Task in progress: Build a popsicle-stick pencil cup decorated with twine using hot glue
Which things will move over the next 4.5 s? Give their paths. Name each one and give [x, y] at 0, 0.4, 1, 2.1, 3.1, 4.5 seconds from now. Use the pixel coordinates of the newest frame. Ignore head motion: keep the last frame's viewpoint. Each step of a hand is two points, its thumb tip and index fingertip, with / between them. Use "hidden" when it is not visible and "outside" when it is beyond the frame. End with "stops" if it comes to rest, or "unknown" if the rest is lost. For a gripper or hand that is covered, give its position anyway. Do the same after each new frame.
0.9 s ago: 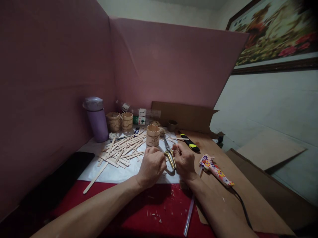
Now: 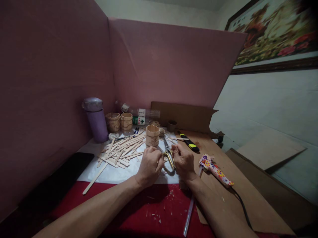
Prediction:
left hand: [162, 155]/[162, 162] [163, 155]/[162, 163] [162, 153]/[159, 164] [162, 156]/[162, 160] [113, 157]/[117, 159] [156, 134]/[146, 121]

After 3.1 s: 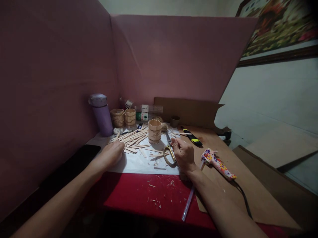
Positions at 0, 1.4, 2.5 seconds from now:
left hand: [118, 149]/[121, 151] [158, 128]/[149, 115] [125, 116]/[124, 112]

